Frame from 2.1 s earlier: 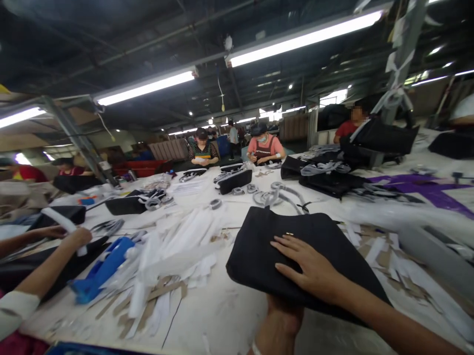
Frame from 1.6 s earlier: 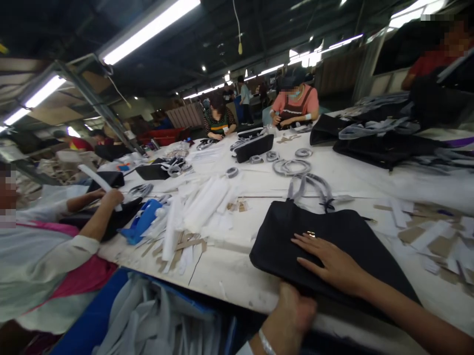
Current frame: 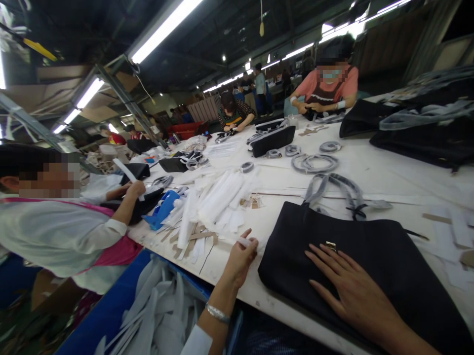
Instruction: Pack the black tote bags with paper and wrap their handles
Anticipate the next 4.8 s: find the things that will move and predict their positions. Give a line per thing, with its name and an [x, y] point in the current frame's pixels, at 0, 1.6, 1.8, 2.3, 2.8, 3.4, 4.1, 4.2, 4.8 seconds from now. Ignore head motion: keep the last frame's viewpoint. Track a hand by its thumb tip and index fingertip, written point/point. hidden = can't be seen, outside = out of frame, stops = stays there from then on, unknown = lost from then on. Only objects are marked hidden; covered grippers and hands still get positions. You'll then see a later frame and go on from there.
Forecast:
long translucent wrapping strip: [243, 242] [231, 236] [247, 238] [319, 258] [312, 257] [311, 258] [313, 261] [312, 261] [308, 259]
left hand: [255, 237]/[251, 230] [218, 229]/[221, 225] [236, 230]/[242, 227] [322, 266]/[326, 247] [335, 281]/[346, 262] [335, 281]/[348, 264] [338, 284]/[352, 266] stops

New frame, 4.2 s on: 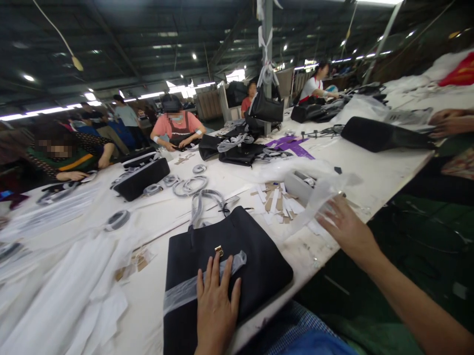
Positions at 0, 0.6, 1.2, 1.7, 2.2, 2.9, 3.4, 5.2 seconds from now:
long translucent wrapping strip: [201, 284] [201, 284] [201, 284] [203, 279] [201, 284] [222, 268] [216, 271] [222, 271]
left hand: [233, 279]/[232, 255] [233, 278]/[232, 256] [232, 279]/[231, 256] [229, 277]/[231, 256] [232, 278]/[232, 255] [238, 283]/[229, 259] [203, 283]/[194, 263] [215, 292]/[205, 271]
right hand: [316, 217]/[326, 197] [291, 237]/[291, 233] [309, 230]/[305, 227] [301, 212]/[299, 212] [293, 216]/[288, 212] [238, 271]/[215, 265] [229, 285]/[212, 272] [228, 288]/[211, 279]

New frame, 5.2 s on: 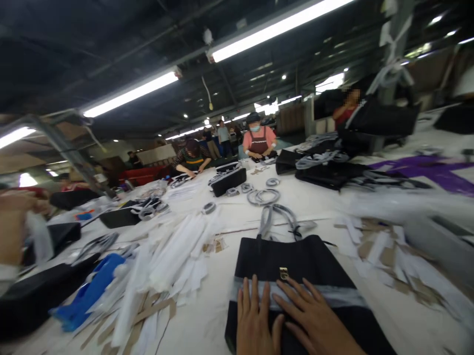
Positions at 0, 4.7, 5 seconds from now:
black tote bag: [296, 294] [255, 285] [262, 301]
long translucent wrapping strip: [285, 296] [244, 292] [254, 310]
small piece of clear tape: hidden outside [336, 255]
left hand: [273, 313]/[268, 284] [236, 285]/[241, 269] [236, 287]/[243, 270]
right hand: [290, 320]/[274, 296] outside [337, 254]/[338, 255]

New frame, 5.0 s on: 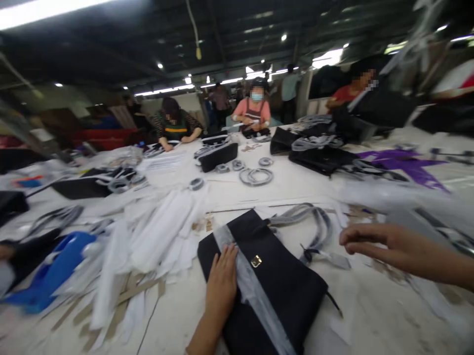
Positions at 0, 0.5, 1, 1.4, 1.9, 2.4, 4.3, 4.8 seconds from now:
black tote bag: [259, 281] [276, 268] [276, 261] [276, 256] [274, 253] [273, 248] [254, 234] [264, 255]
long translucent wrapping strip: [248, 286] [236, 267] [236, 264] [237, 264] [236, 264] [233, 258] [225, 238] [235, 253]
small piece of clear tape: [341, 244] [215, 232] [210, 234] [214, 230] [213, 226] [208, 224] [216, 231] [212, 226]
right hand: [345, 243]/[341, 242] [223, 234]/[218, 236] [220, 235]/[214, 238] [221, 228]/[215, 232] [217, 226]/[216, 228] [212, 230]/[213, 229] [210, 243]/[225, 233] [213, 229]/[216, 230]

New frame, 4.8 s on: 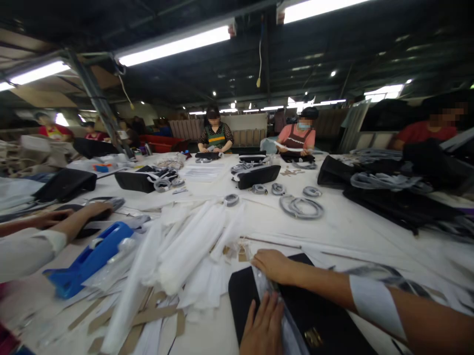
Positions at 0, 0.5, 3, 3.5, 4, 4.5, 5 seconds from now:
black tote bag: [304, 318] outside [305, 304] stops
long translucent wrapping strip: [280, 311] outside [295, 329] stops
white foam wrapping sheet: hidden hidden outside outside [300, 313] outside hidden
left hand: [274, 321]/[287, 302] [274, 326]/[285, 303] outside unknown

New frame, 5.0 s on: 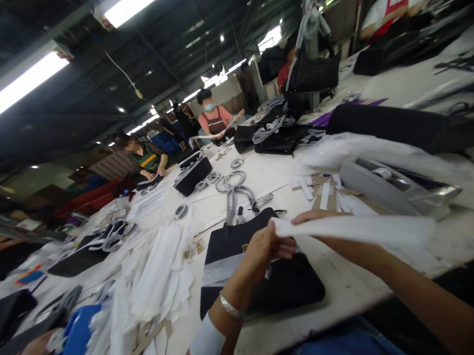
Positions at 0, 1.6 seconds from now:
white foam wrapping sheet: [348, 230] [277, 201]
left hand: [275, 221]/[286, 231] [260, 200]/[262, 199]

